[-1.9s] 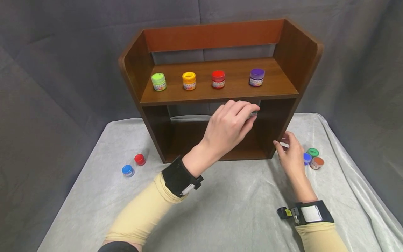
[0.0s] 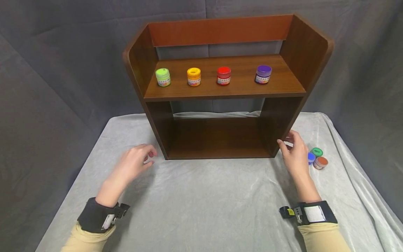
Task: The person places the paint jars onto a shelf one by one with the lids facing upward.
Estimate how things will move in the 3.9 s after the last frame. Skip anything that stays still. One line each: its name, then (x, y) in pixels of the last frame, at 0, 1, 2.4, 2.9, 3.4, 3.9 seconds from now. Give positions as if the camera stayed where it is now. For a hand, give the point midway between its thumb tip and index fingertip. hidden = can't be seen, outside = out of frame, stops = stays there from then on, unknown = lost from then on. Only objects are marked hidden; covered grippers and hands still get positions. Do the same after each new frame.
light blue paint jar: hidden (132, 166) (149, 162) (164, 164) (176, 166) (179, 169)
left hand: (158, 157) (139, 166) (157, 160) (171, 163) (181, 165) (185, 167)

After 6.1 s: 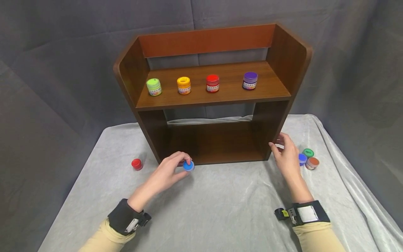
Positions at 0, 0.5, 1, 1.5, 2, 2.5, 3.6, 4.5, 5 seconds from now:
light blue paint jar: (188, 166) (207, 158) (221, 150) (233, 138) (237, 131) (248, 121) (270, 96) (276, 87) (283, 83)
left hand: (192, 167) (210, 159) (222, 151) (233, 141) (238, 133) (248, 123) (269, 99) (275, 91) (280, 88)

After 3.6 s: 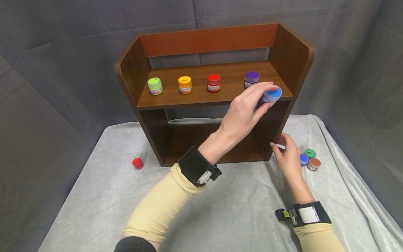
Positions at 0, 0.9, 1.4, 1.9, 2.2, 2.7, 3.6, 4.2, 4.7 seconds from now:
light blue paint jar: (271, 96) (278, 87) (285, 83) (285, 80) (284, 80) stops
left hand: (271, 99) (277, 91) (282, 88) (282, 85) (282, 83) (282, 81) (283, 91) (243, 125) (198, 147)

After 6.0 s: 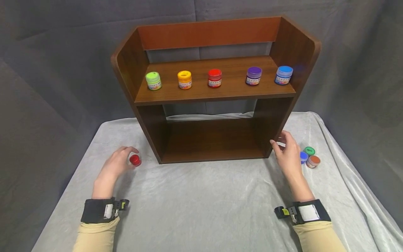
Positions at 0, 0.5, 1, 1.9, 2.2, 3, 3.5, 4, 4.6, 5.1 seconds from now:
red paint jar: (135, 160) (136, 159) (135, 159) (136, 156) (136, 158) (159, 160) (169, 155) (173, 154) (176, 153) (174, 148)
left hand: (141, 158) (144, 158) (143, 159) (145, 155) (147, 157) (166, 160) (177, 154) (182, 152) (183, 150) (181, 146)

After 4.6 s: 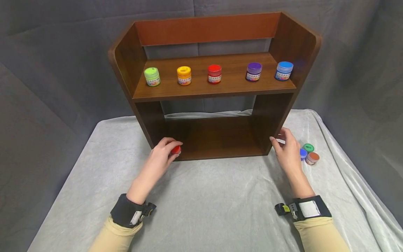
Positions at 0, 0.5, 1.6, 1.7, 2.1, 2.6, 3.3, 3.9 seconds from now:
left hand: (182, 149) (180, 144) (174, 139) stops

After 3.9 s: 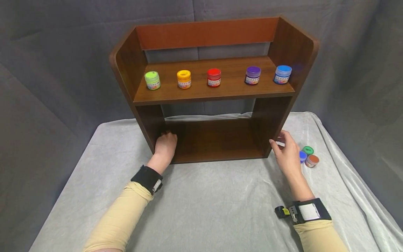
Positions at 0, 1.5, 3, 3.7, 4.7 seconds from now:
left hand: (173, 140) (167, 122) (153, 127) stops
right hand: (270, 136) (270, 136) (270, 136) (269, 136) (281, 151)

